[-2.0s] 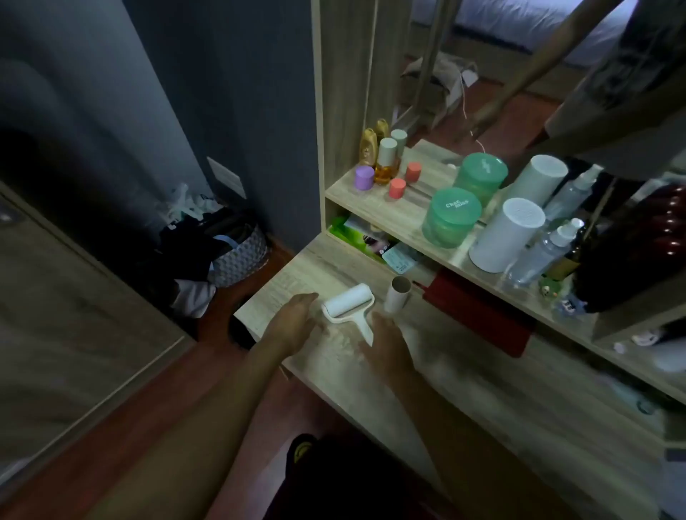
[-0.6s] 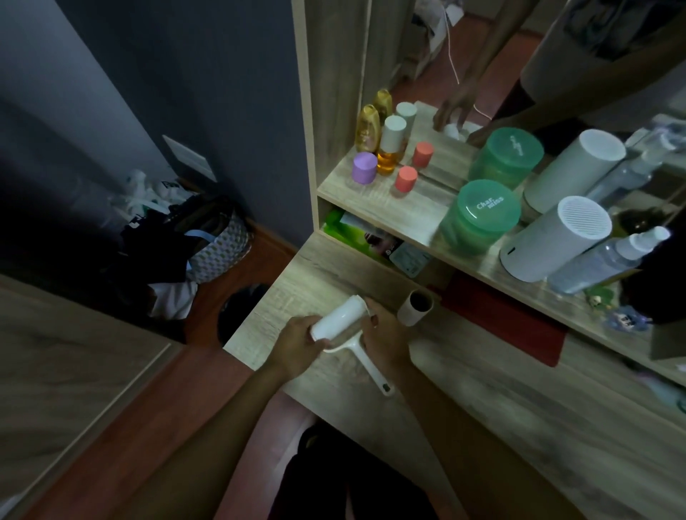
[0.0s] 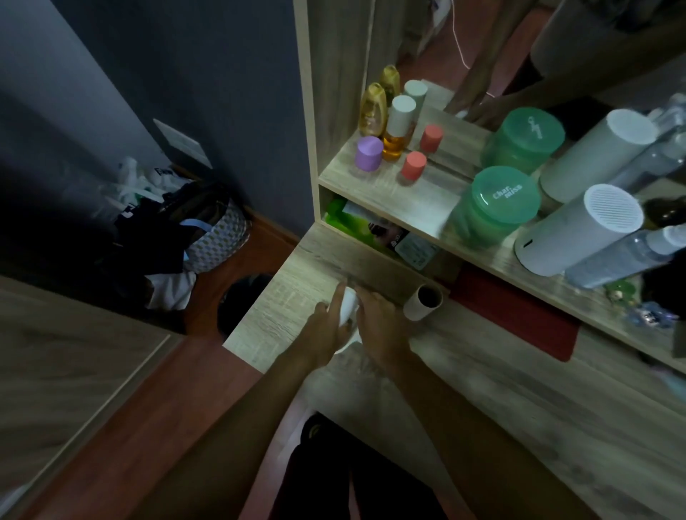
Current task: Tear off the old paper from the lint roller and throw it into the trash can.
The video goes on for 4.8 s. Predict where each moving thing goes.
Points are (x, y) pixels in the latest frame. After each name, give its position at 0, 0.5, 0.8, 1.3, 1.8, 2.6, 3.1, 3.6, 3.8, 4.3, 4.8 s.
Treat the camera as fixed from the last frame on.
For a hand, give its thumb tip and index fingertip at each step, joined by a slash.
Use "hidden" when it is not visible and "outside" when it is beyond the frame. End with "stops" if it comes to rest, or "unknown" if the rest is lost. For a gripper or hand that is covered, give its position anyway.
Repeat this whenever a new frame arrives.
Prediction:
white lint roller handle: (349, 342) (348, 343) (349, 349) (351, 340) (350, 332) (345, 336) (341, 329) (356, 313) (354, 322) (366, 347) (361, 355)
white lint paper roll: (346, 307) (347, 308) (345, 311) (340, 311) (341, 307) (337, 299) (326, 293) (319, 296) (318, 301) (314, 305) (323, 309)
left hand: (356, 321)/(339, 280) (357, 321)/(344, 282) (358, 322)/(338, 287) (358, 313)/(334, 291) (355, 314)/(341, 277) (352, 296)/(342, 283) (344, 287)/(347, 297) (320, 270)/(331, 279) (320, 273)/(329, 280) (309, 268)/(326, 283) (320, 273)/(334, 290)
right hand: (356, 312)/(357, 297) (349, 317)/(359, 291) (351, 317)/(360, 293) (344, 315)/(353, 300) (352, 300)/(352, 273) (350, 293)/(350, 289) (347, 293)/(343, 278) (362, 276)/(359, 265) (362, 285)/(359, 274) (379, 310)/(375, 305) (368, 319)/(375, 309)

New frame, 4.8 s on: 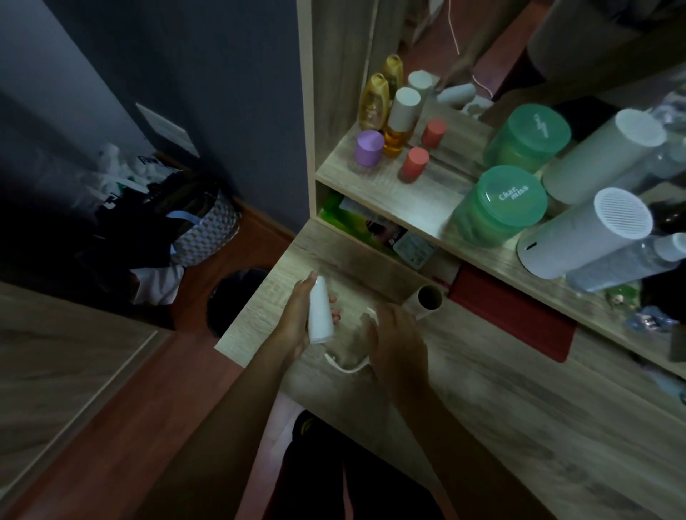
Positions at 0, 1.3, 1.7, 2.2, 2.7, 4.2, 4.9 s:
white lint paper roll: (319, 310) (329, 299) (337, 307) (343, 302) (344, 291) (366, 287) (363, 282)
round white end cap: hidden (294, 283) (283, 303) (289, 307) stops
left hand: (317, 273)/(330, 290) (305, 281)/(299, 273) (291, 300)/(288, 290) (291, 304)/(286, 289) (351, 331)/(336, 296) (336, 318)/(332, 291) (337, 322)/(338, 296)
right hand: (366, 321)/(373, 310) (343, 317)/(353, 305) (349, 321)/(361, 308) (357, 321)/(362, 316) (343, 312)/(340, 316) (341, 301)/(342, 302) (339, 306)/(351, 292)

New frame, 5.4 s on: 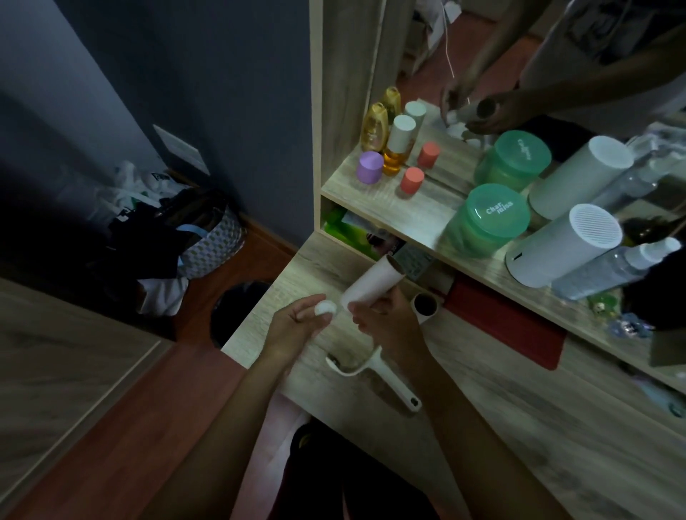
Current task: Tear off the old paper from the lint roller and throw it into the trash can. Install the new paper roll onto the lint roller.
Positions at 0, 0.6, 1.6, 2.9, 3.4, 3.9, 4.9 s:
white lint paper roll: (372, 284) (372, 319) (361, 308) (193, 319) (251, 323) (255, 326) hidden
round white end cap: (326, 310) hidden (321, 294) stops
left hand: (330, 315)/(327, 296) (312, 315)/(324, 299) (293, 295)/(297, 283) unknown
right hand: (346, 307)/(364, 290) (346, 339)/(361, 322) (336, 335)/(362, 304) (160, 332)/(183, 324) (235, 326)/(247, 331) (248, 327)/(257, 329) (152, 322)/(178, 302)

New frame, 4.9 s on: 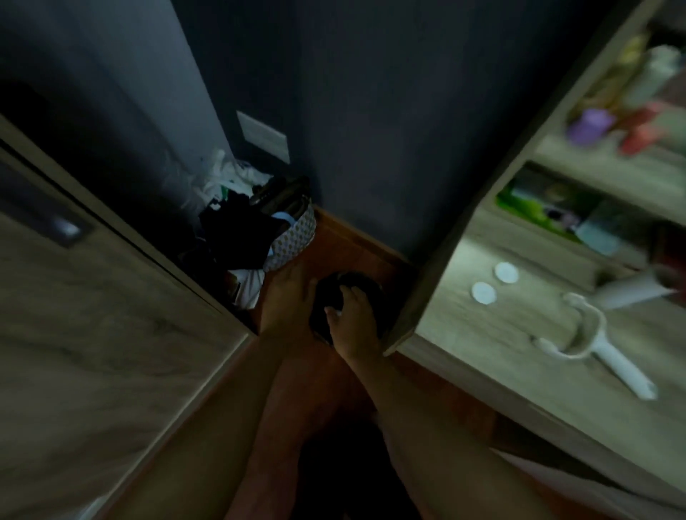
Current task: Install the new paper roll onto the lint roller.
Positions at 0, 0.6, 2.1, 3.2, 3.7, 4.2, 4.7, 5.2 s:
pinkish-white lint paper roll: (632, 289) (632, 289) (642, 278) (584, 298) (568, 289) (576, 281) (566, 281) (563, 287)
round white end cap: (506, 272) (506, 272) (506, 272) (515, 261) (588, 241) (594, 244) (589, 242) (586, 255)
left hand: (316, 278)/(309, 264) (525, 279)/(511, 249) (572, 254)/(569, 229) (530, 265)/(519, 247) (600, 242)/(590, 235) (575, 259)/(614, 227) (639, 291)/(600, 236) (656, 310)/(603, 238)
right hand: (328, 304)/(344, 283) (614, 306)/(645, 253) outside (613, 270)/(616, 262) (598, 271)/(588, 252) (615, 263)/(599, 251) (609, 254)/(583, 254) (605, 258)/(573, 274)

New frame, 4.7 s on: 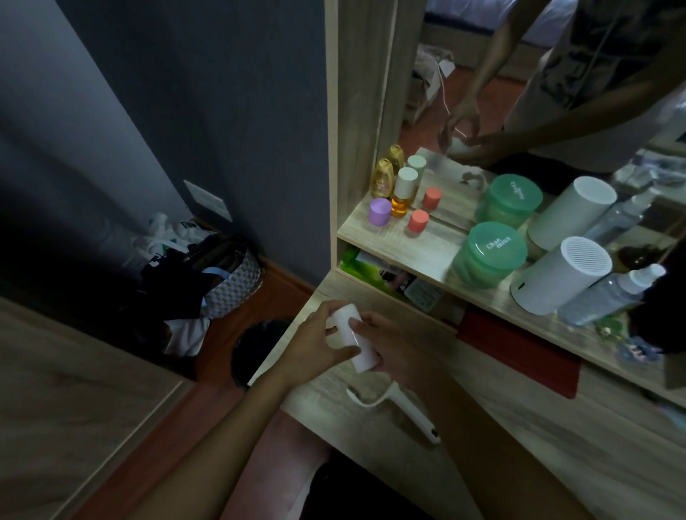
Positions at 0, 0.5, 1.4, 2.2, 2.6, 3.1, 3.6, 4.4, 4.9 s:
pinkish-white lint paper roll: (355, 338) (353, 342) (298, 333) (340, 340) (345, 342) (350, 342) (360, 343) (364, 333) (361, 328)
round white end cap: hidden hidden (312, 351) (354, 330) (360, 331) (361, 330) (361, 313) (385, 341) (375, 354)
round white end cap: (343, 310) (342, 320) hidden hidden hidden hidden hidden (340, 326) (349, 306)
left hand: (362, 350)/(350, 305) (367, 366)/(350, 306) (297, 323)/(311, 337) (343, 324)/(345, 345) (350, 326)/(353, 346) (357, 322)/(351, 337) (355, 310)/(360, 331) (375, 333)/(338, 305) (377, 359)/(357, 300)
right hand: (349, 320)/(347, 318) (351, 323)/(346, 333) (310, 357)/(312, 343) (350, 339)/(356, 318) (355, 342)/(361, 322) (357, 342)/(360, 319) (357, 335)/(364, 314) (379, 320)/(368, 328) (369, 337)/(369, 323)

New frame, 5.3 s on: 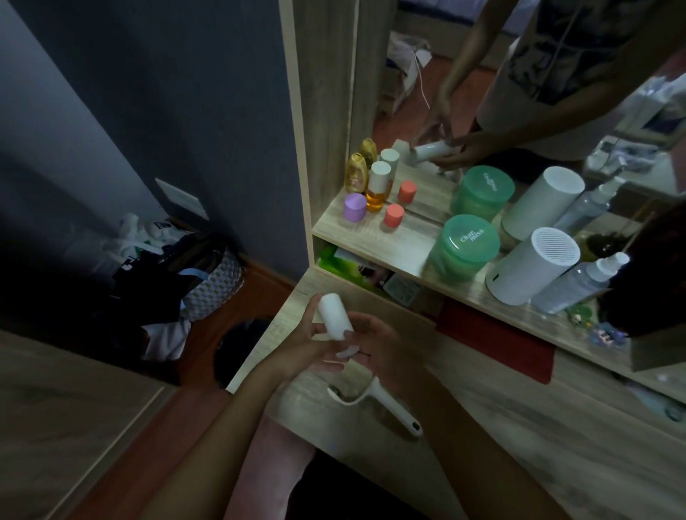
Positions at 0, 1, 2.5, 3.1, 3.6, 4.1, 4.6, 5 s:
white lint roller handle: (374, 388) (378, 378) (379, 344) (381, 339) (382, 342) (381, 343) stops
pinkish-white lint paper roll: (338, 323) (324, 344) (352, 341) (352, 337) (355, 340) (350, 341) stops
round white end cap: (347, 352) (330, 371) (356, 367) (355, 364) (357, 371) hidden hidden hidden
round white end cap: (328, 298) (317, 319) (348, 314) (349, 308) (351, 310) hidden hidden hidden
left hand: (351, 346)/(327, 292) (331, 371)/(317, 319) (360, 359)/(348, 312) (358, 360)/(351, 308) (359, 369)/(345, 308) (359, 370)/(340, 306) (357, 366)/(337, 301) (353, 366)/(336, 306)
right hand: (342, 336)/(345, 320) (377, 349)/(374, 339) (373, 313)/(370, 309) (374, 306)/(373, 305) (376, 309)/(371, 301) (371, 324)/(369, 304) (366, 334)/(369, 324) (370, 318)/(364, 310)

